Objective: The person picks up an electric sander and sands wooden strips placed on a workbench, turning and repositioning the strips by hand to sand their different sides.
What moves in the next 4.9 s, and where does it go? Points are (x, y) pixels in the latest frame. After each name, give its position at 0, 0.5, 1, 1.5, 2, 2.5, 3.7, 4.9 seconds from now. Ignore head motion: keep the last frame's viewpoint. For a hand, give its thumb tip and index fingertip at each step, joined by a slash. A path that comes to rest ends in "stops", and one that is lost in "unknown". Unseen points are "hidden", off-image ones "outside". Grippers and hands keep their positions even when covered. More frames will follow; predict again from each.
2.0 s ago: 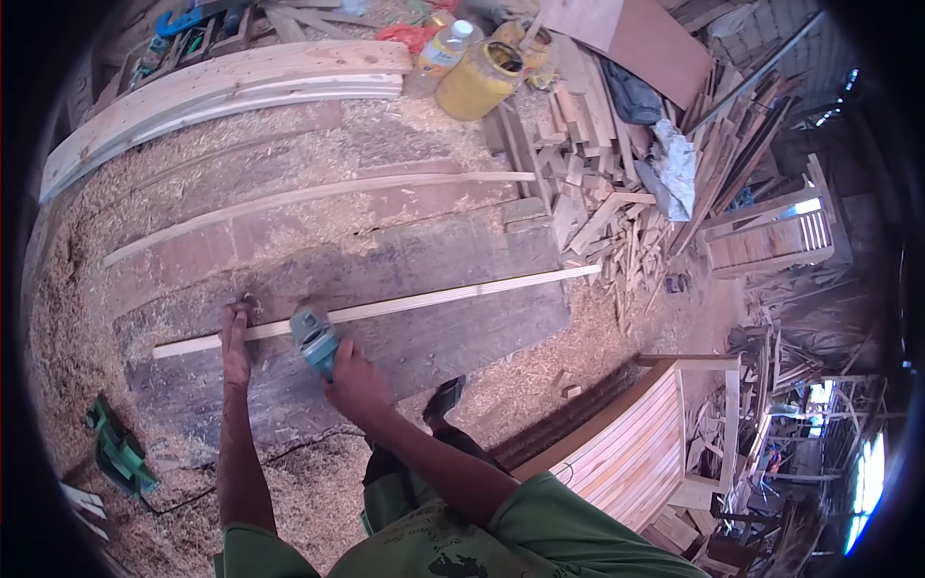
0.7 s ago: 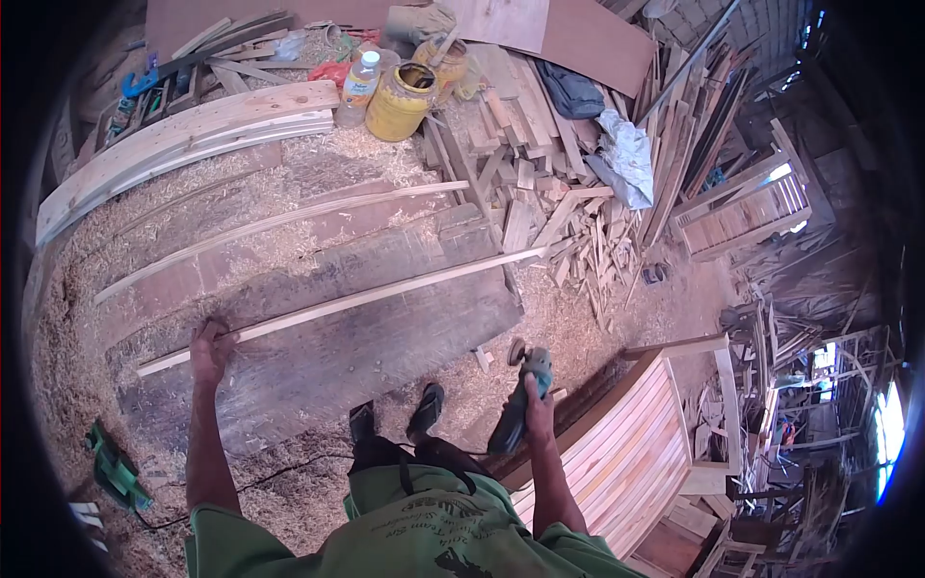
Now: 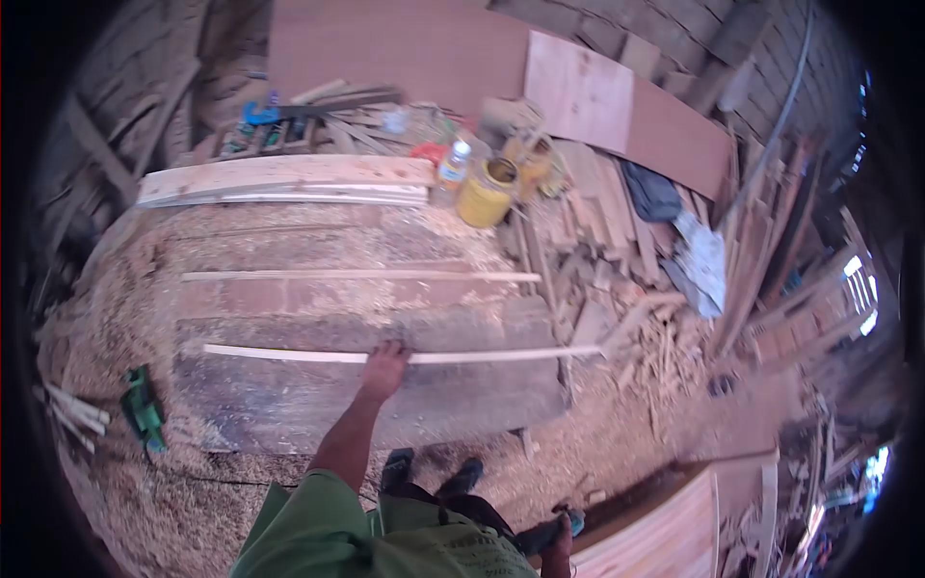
teal electric disc sander: (561, 529) (574, 490) (560, 462) (553, 480) (564, 493) (578, 489) (583, 484) (482, 464)
thin wooden strip: (393, 357) (334, 299) (347, 284) stops
wide knotty wooden slat: (282, 171) (282, 171) (289, 168) (294, 178) (360, 204) (417, 384) (410, 376) (396, 381)
left hand: (398, 365)/(406, 349) (319, 310)/(332, 286) (280, 192)/(272, 157) (266, 194)/(261, 169) (254, 288)/(251, 269) (395, 400)/(395, 380) (375, 398)/(363, 375) (460, 461)/(479, 471)
right hand: (566, 516)/(554, 515) (578, 468)/(566, 470) (561, 438)/(551, 442) (556, 467)/(550, 467) (567, 484)/(557, 487) (579, 482)/(568, 485) (579, 477)/(584, 477) (459, 475)/(486, 473)

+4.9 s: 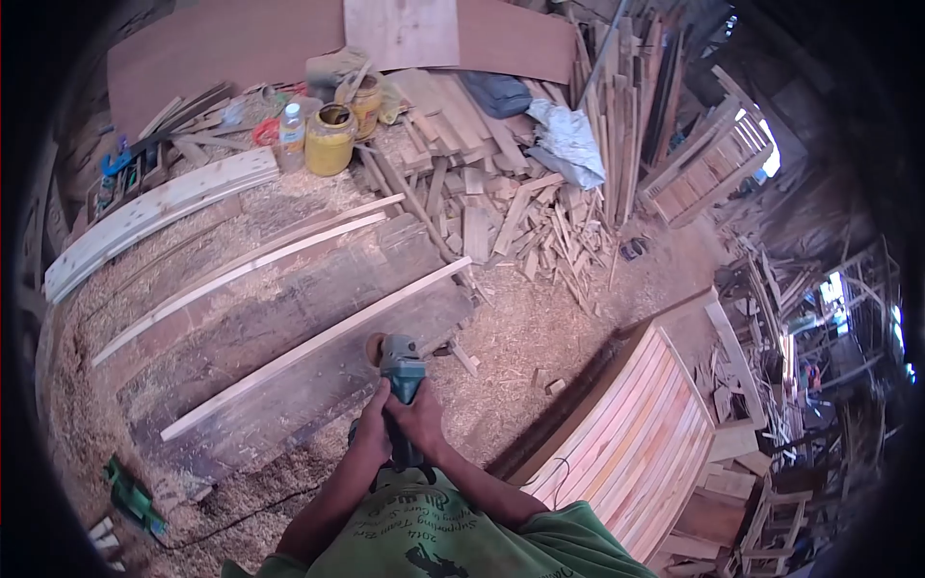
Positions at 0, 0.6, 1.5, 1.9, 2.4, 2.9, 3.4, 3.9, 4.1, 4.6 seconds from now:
teal electric disc sander: (403, 376) (326, 370) (359, 337) (438, 294) (296, 373) (375, 328) (481, 270) (369, 322) (383, 317) (492, 286)
wide knotty wooden slat: (318, 342) (318, 342) (320, 359) (324, 361) (322, 357) (330, 355) (337, 356) (328, 352) (329, 349) (328, 336)
left hand: (381, 381)/(406, 385) (276, 394)/(244, 375) (230, 404)/(214, 392) (231, 404)/(215, 393) (230, 403)/(215, 395) (229, 400)/(213, 390) (230, 404)/(210, 393) (232, 399)/(211, 395) (231, 401)/(209, 392) (229, 397)/(203, 371)
right hand: (385, 394)/(413, 385) (322, 396)/(346, 378) (356, 361)/(379, 342) (423, 316)/(449, 307) (303, 396)/(321, 375) (370, 352)/(395, 334) (467, 285)/(493, 282) (376, 346)/(395, 323) (386, 341)/(407, 323) (479, 299)/(501, 298)

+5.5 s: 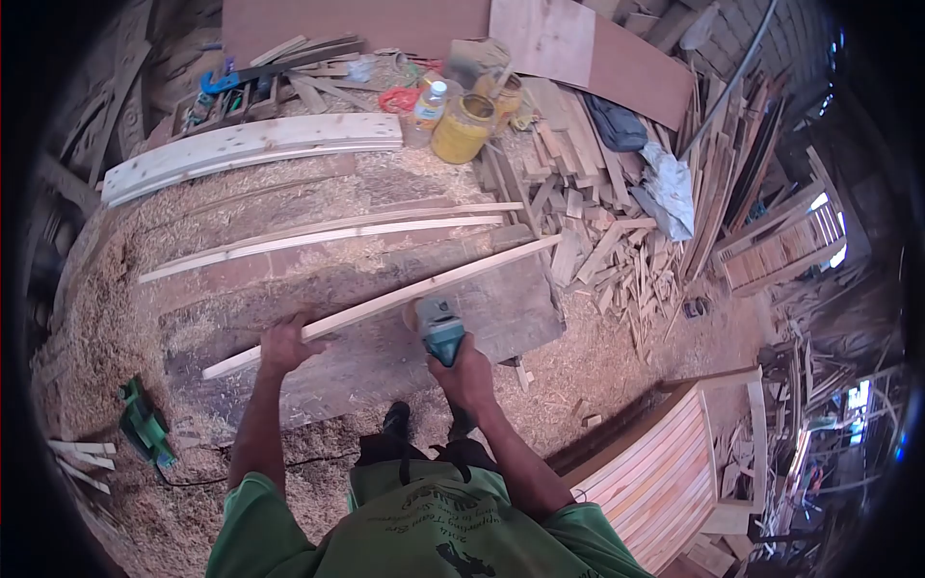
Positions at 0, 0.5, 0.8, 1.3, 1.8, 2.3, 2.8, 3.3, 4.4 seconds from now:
teal electric disc sander: (442, 334) (402, 314) (477, 286) (493, 274) (380, 323) (531, 265) (577, 250) (472, 274) (366, 320)
wide knotty wooden slat: (379, 303) (371, 308) (379, 305) (379, 305) (381, 305) (402, 300) (415, 298) (414, 297) (384, 303)
left hand: (322, 340)/(310, 315) (317, 339)/(299, 331) stops
right hand: (432, 360)/(461, 346) (399, 339)/(425, 319) (468, 306)/(497, 294) (478, 295)/(505, 289) (383, 347)/(407, 326) (520, 282)/(548, 276) (563, 262)/(584, 262) (474, 297)/(496, 278) (377, 345)/(397, 321)

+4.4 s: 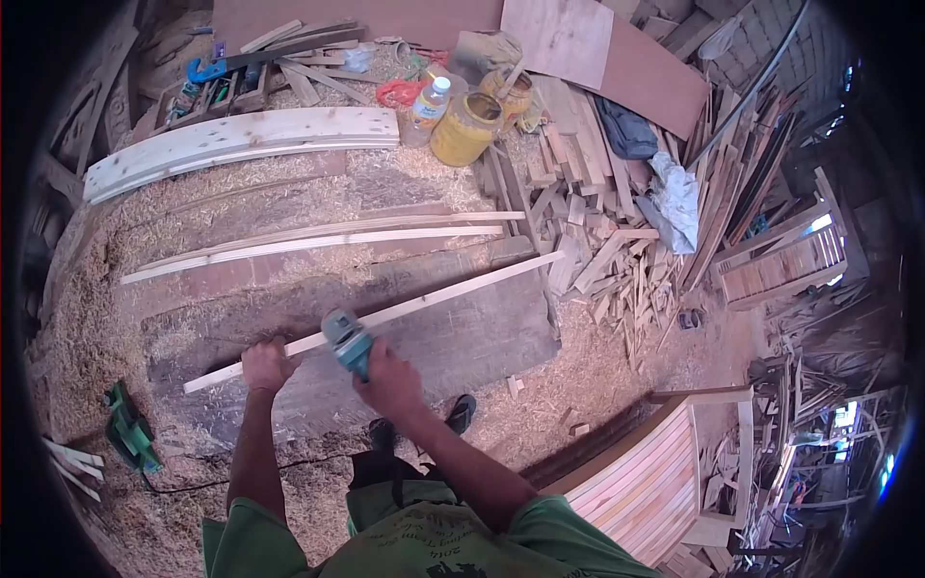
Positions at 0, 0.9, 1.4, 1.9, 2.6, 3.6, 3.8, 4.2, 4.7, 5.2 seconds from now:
teal electric disc sander: (351, 345) (542, 424) hidden hidden (426, 381) (488, 356) (552, 351) (556, 352) (342, 364) (523, 351)
wide knotty wooden slat: (371, 319) (420, 294) hidden hidden (364, 343) (371, 340) (370, 342) (363, 341) (370, 337) (380, 339)
left hand: (298, 357)/(282, 347) (378, 317)/(370, 291) unknown
right hand: (362, 372)/(384, 347) (529, 439)/(532, 431) unknown

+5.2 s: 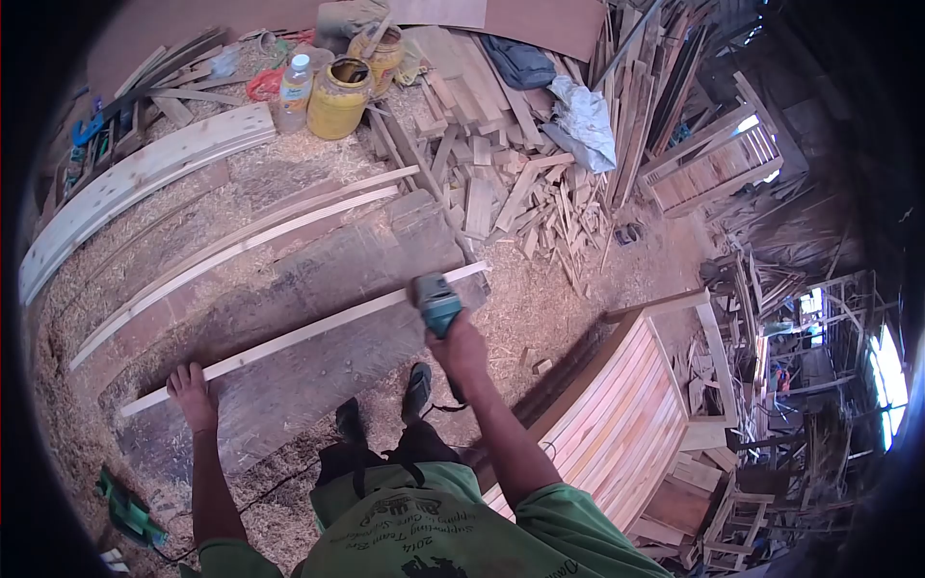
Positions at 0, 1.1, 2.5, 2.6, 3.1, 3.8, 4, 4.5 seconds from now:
teal electric disc sander: (439, 308) (296, 358) (338, 337) (368, 326) (470, 289) (528, 326) (510, 360) (395, 352)
wide knotty wooden slat: (301, 335) (306, 332) (292, 335) (294, 333) (306, 331) (338, 326) (341, 334) (297, 331)
left hand: (212, 380)/(194, 367) (214, 385)/(194, 367) (215, 380)/(195, 366) (215, 380)/(195, 367) (212, 381)/(195, 367) (247, 395)/(222, 357) (277, 410)/(247, 352) (246, 388)/(227, 362)
right hand: (428, 331)/(458, 320) (309, 384)/(327, 353) (342, 364)/(365, 339) (368, 353)/(393, 332) (459, 311)/(489, 300) (518, 335)/(530, 332) (500, 370)/(508, 365) (385, 378)/(413, 358)

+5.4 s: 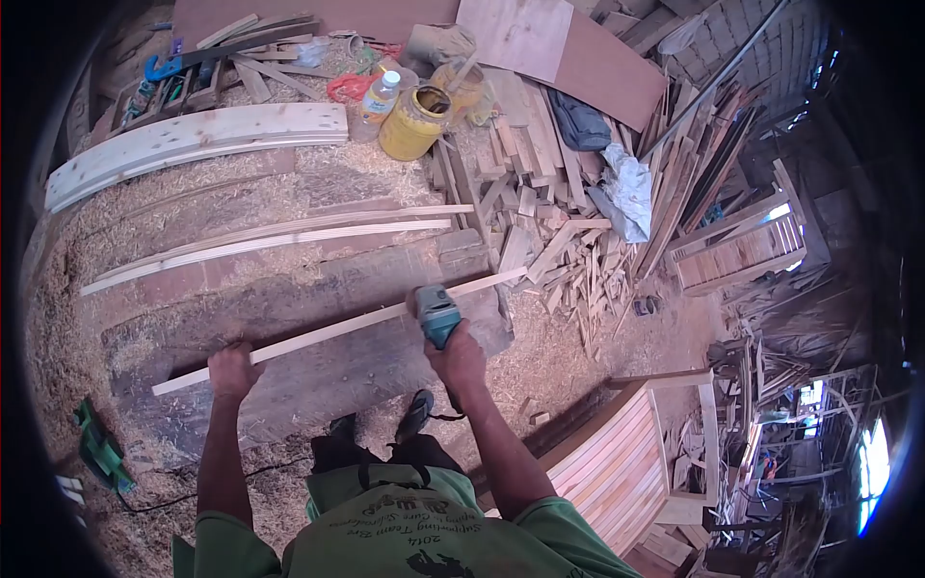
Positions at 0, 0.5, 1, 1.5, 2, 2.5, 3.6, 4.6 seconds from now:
teal electric disc sander: (439, 319) (522, 292) (530, 294) (365, 343) (398, 342) (330, 355) (546, 259) (321, 346)
wide knotty wooden slat: (341, 328) (356, 326) (354, 323) (330, 333) (332, 332) (341, 328) (363, 304) (331, 318)
right hand: (429, 343)/(459, 330) (509, 309)/(535, 305) (516, 310)/(536, 306) (363, 368)/(387, 348) (396, 369)/(423, 350) (338, 383)/(361, 358) (535, 273)/(554, 275) (334, 371)/(351, 340)

